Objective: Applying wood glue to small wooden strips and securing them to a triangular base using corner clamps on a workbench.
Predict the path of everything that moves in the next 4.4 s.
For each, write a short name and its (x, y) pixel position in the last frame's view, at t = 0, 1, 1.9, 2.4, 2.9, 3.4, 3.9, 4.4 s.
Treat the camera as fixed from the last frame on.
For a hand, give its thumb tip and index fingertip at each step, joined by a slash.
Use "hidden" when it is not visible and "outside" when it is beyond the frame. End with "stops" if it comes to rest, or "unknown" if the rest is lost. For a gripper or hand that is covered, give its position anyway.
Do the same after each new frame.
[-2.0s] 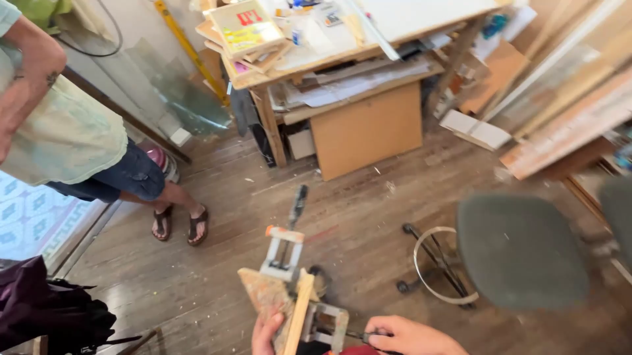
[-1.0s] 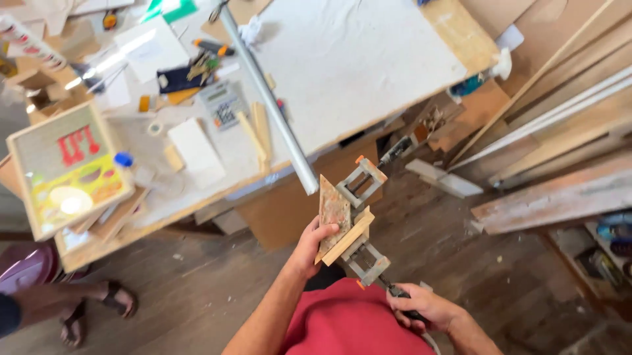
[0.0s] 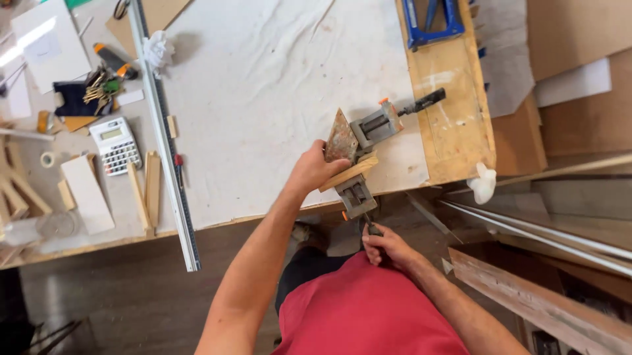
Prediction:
paint-stained triangular wooden base: (341, 140) (266, 164) (262, 174) stops
stack of short mitred wood pieces: (350, 173) (345, 171) (303, 80) (306, 81) stops
white glue bottle with red nozzle: hidden hidden hidden hidden hidden outside (131, 230) (262, 229)
small red glue cap: hidden hidden hidden hidden hidden outside (113, 154) (199, 150)
left hand: (353, 165)/(330, 152) (272, 176)/(265, 167) (182, 219)/(170, 206) unknown
right hand: (361, 238)/(366, 240) (366, 187)/(367, 164) (298, 96)/(295, 71) (190, 86)/(185, 54) (191, 86)/(188, 54) (192, 90)/(192, 53) (221, 238)/(201, 248) (292, 238)/(300, 198)

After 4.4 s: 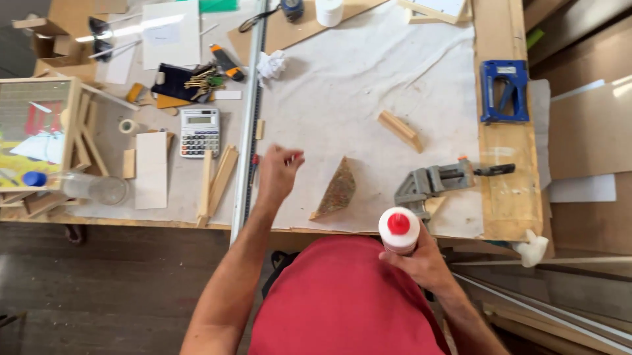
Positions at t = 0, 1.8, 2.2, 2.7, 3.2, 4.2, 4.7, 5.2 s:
paint-stained triangular wooden base: (338, 191) (338, 191) (347, 184) (345, 183) (343, 184) (345, 183) stops
white glue bottle with red nozzle: (400, 232) (415, 179) (394, 151) (393, 146) (392, 148) (390, 154) (444, 153) (444, 170)
small red glue cap: (295, 157) (313, 176) (313, 176) (313, 176) (313, 176) (313, 176) (316, 176) (326, 176)
left hand: (305, 159)/(301, 153) (315, 220)/(307, 206) (329, 206)/(331, 191) (327, 206)/(329, 191) (327, 206)/(328, 189) (327, 207)/(329, 190) (314, 177)/(316, 171) (328, 178)/(323, 175)
right hand: (381, 256)/(394, 220) (378, 180)/(389, 154) (370, 179)/(382, 155) (374, 162)/(385, 143) (370, 168)/(380, 144) (368, 174)/(372, 162) (412, 158)/(441, 143) (432, 169)/(438, 164)

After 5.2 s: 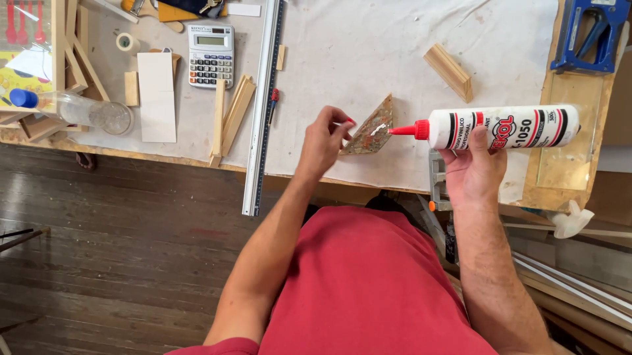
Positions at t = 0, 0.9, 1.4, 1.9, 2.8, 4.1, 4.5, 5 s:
white glue bottle with red nozzle: (499, 128) (480, 106) (485, 94) (421, 62) (357, 17) stops
small red glue cap: (351, 122) (358, 128) (361, 118) (351, 94) hidden hidden hidden hidden
pale wooden strip: (218, 119) (218, 119) (218, 119) (218, 119) (227, 105) (293, 127) (284, 132) (287, 143)
long mitred wooden strip: (233, 110) (233, 110) (233, 110) (233, 110) (235, 99) (304, 115) (291, 117) (280, 128)
shorter mitred wooden strip: hidden hidden hidden hidden hidden (353, 121) (359, 129) (341, 146)
left hand: (352, 125)/(347, 121) (360, 131)/(358, 129) (362, 123)/(361, 120) (350, 101)/(343, 84) (229, 133)/(226, 128) (305, 140)/(305, 135) (277, 133)/(304, 131) (298, 148)/(300, 144)
right hand: (484, 126)/(488, 121) (439, 121)/(473, 90) (451, 111)/(474, 87) (426, 53)/(407, 61) (424, 26)/(389, 36) (346, 118)/(342, 111) (355, 133)/(358, 131) (342, 138)/(340, 133)

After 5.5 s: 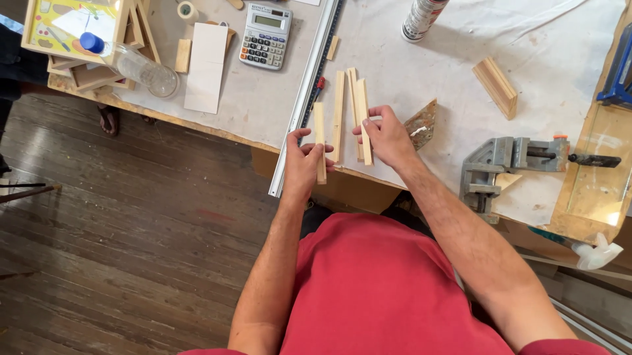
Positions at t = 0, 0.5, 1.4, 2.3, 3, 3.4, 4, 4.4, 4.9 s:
pale wooden strip: (320, 143) (302, 144) (326, 122) stops
long mitred wooden strip: (339, 116) (339, 116) (332, 92) (379, 143) (360, 157) (384, 185) stops
shorter mitred wooden strip: (364, 122) (357, 126) (420, 142) (393, 129) (375, 153) (398, 175) (399, 172) stops
left hand: (319, 145)/(310, 133) (308, 141)/(310, 134) (350, 120)/(348, 123) (393, 130)/(389, 119) (325, 126)/(318, 111) (379, 200)/(378, 205) (395, 190)/(401, 192) stops
right hand: (365, 123)/(368, 115) (360, 133)/(359, 120) (419, 150)/(420, 139) (396, 147)/(397, 136) (397, 169)/(399, 175) (404, 179)/(403, 167) (406, 166)/(406, 163) stops

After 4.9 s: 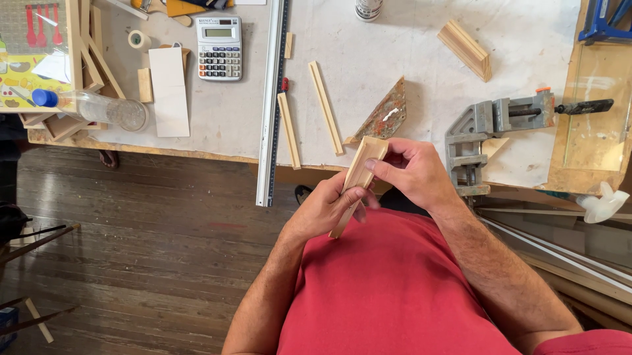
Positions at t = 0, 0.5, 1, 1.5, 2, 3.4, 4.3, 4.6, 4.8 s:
long mitred wooden strip: (352, 187) (353, 205) (355, 195) (346, 164) (321, 193) (327, 176) (313, 181) (317, 178) (325, 175)
shorter mitred wooden strip: (366, 168) (370, 184) (369, 172) (354, 156) (339, 177) (353, 165) (329, 169) (338, 166) (345, 164)
left hand: (364, 188)/(370, 189) (365, 206)/(366, 212) (350, 212)/(349, 206) (355, 173)/(342, 172) (344, 185)/(328, 191) (315, 166)/(327, 169) (310, 176)/(311, 178) (312, 166)/(314, 172) (317, 163)/(320, 170)
right hand: (368, 163)/(370, 160) (376, 192)/(358, 159) (378, 181)/(365, 149) (346, 169)/(351, 145) (402, 133)/(395, 107) (392, 194)/(390, 147) (391, 135)/(394, 113) (416, 184)/(386, 137) (395, 216)/(370, 140)

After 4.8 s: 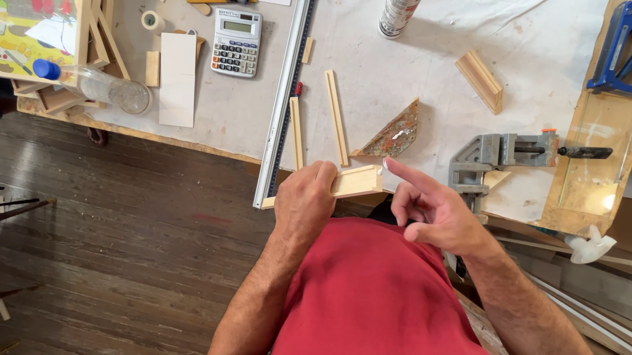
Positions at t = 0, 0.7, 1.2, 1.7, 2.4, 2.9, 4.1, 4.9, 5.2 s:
left hand: (328, 176)/(330, 184) (331, 177)/(334, 182) (320, 180)/(330, 183) (319, 176)/(330, 180) (322, 173)/(330, 180) (314, 177)/(322, 184) (326, 181)/(330, 186) stops
right hand: (407, 243)/(388, 162) (395, 225)/(392, 167) (403, 239)/(386, 192) (400, 235)/(389, 188) (381, 228)/(368, 183) (408, 182)/(410, 144) (387, 227)/(380, 183) (392, 225)/(382, 165) (419, 212)/(381, 169)

